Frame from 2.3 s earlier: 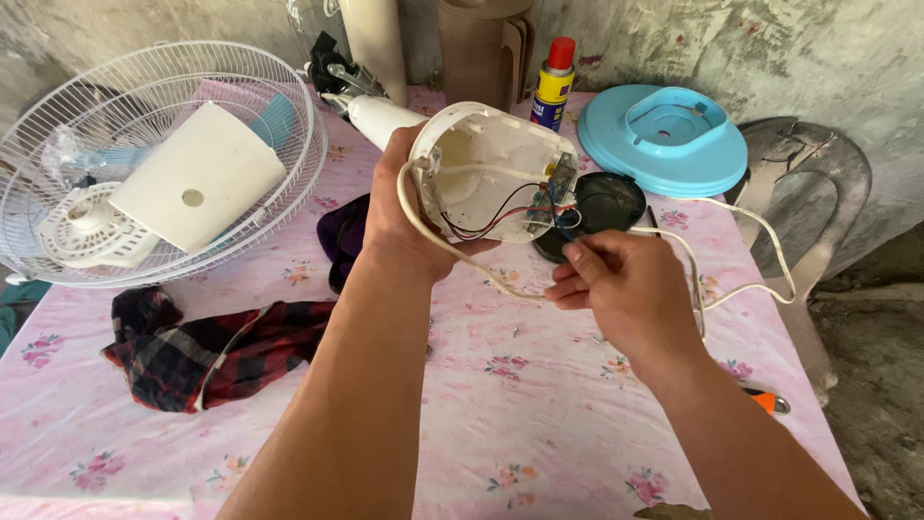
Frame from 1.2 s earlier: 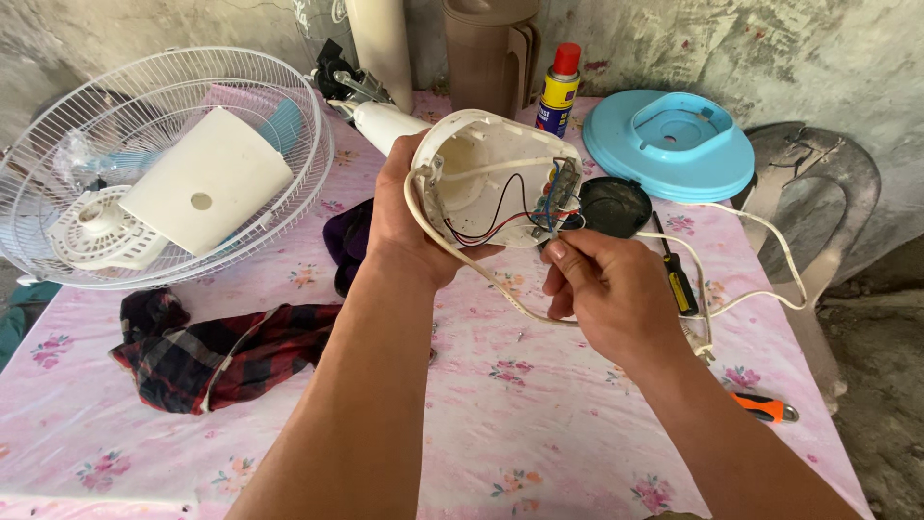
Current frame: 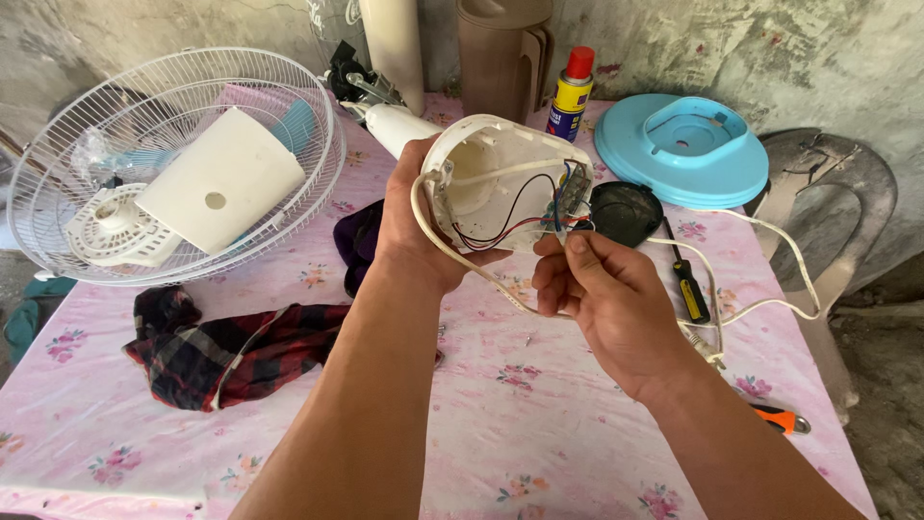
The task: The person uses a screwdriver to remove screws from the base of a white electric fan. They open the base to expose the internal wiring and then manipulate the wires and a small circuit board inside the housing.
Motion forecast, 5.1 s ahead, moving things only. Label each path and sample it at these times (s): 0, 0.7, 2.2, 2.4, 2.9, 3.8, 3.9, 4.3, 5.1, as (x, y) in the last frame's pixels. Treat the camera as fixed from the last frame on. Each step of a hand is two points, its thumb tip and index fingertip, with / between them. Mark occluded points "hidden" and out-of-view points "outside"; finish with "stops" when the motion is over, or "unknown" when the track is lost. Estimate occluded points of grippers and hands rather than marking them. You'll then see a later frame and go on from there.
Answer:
white fan base housing with neck and wiring: (502, 183) (502, 183) (505, 188) (505, 189) (511, 190) (501, 187) (502, 187) (501, 185) (478, 177)
left hand: (428, 136)/(477, 134) (426, 137)/(475, 137) (428, 145)/(473, 145) (434, 145)/(475, 147) (446, 144)/(482, 151) (431, 143)/(471, 145) (433, 144)/(471, 146) (431, 143)/(472, 146) (385, 137)/(447, 128)
right hand: (577, 239)/(538, 253) (592, 216)/(551, 227) (581, 203)/(587, 194) (585, 203)/(592, 197) (584, 210)/(595, 203) (578, 200)/(583, 202) (578, 200)/(581, 202) (577, 199)/(581, 200) (581, 188)/(576, 173)

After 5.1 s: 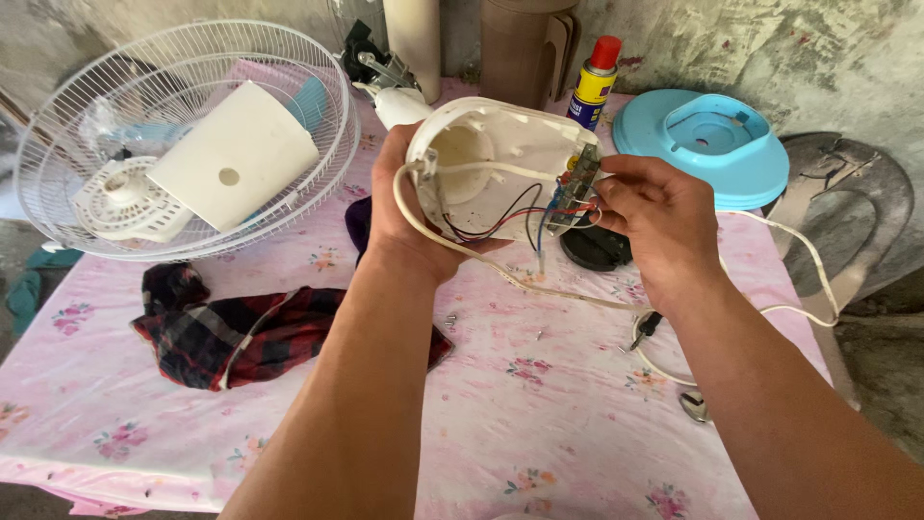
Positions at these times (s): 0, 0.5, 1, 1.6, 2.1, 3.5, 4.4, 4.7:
white fan base housing with neck and wiring: (501, 168) (499, 166) (509, 176) (506, 179) (507, 178) (518, 176) stops
left hand: (408, 121)/(471, 115) (402, 119)/(470, 116) (417, 136)/(464, 131) (414, 138)/(463, 135) (416, 137)/(465, 136) (431, 133)/(474, 128) stops
right hand: (607, 183)/(601, 167) (592, 183)/(600, 168) (607, 154)/(562, 157) (607, 158)/(563, 161) (614, 159)/(567, 160) (616, 154)/(579, 161) (615, 160)/(588, 167) (609, 166)/(584, 171)

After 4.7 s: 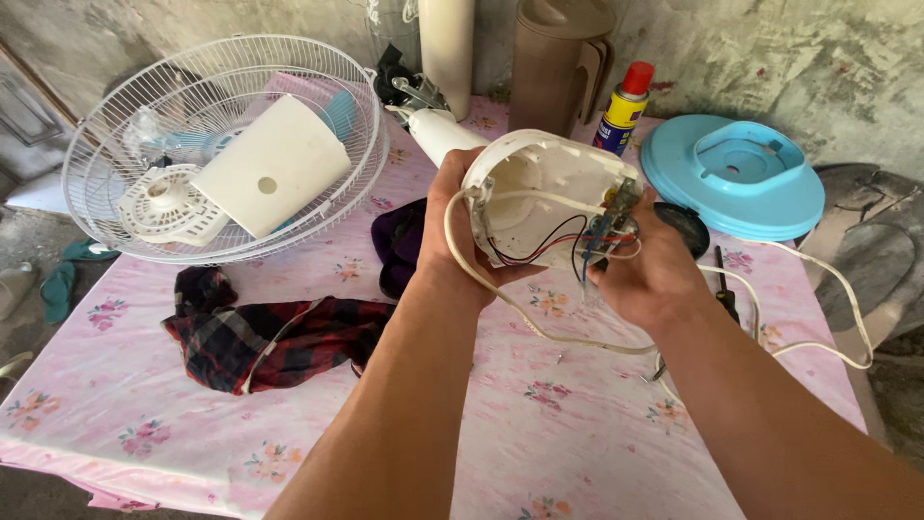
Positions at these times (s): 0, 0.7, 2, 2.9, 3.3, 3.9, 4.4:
left hand: (468, 150)/(511, 152) (461, 144)/(507, 147) (454, 151)/(498, 147) (450, 149)/(500, 142) (450, 146)/(501, 140) (449, 147)/(499, 143) (453, 154)/(502, 151)
right hand: (639, 190)/(614, 194) (642, 182)/(609, 197) (640, 190)/(599, 201) (638, 172)/(598, 170) (641, 170)/(608, 171) (631, 166)/(583, 167) (625, 182)/(591, 177)

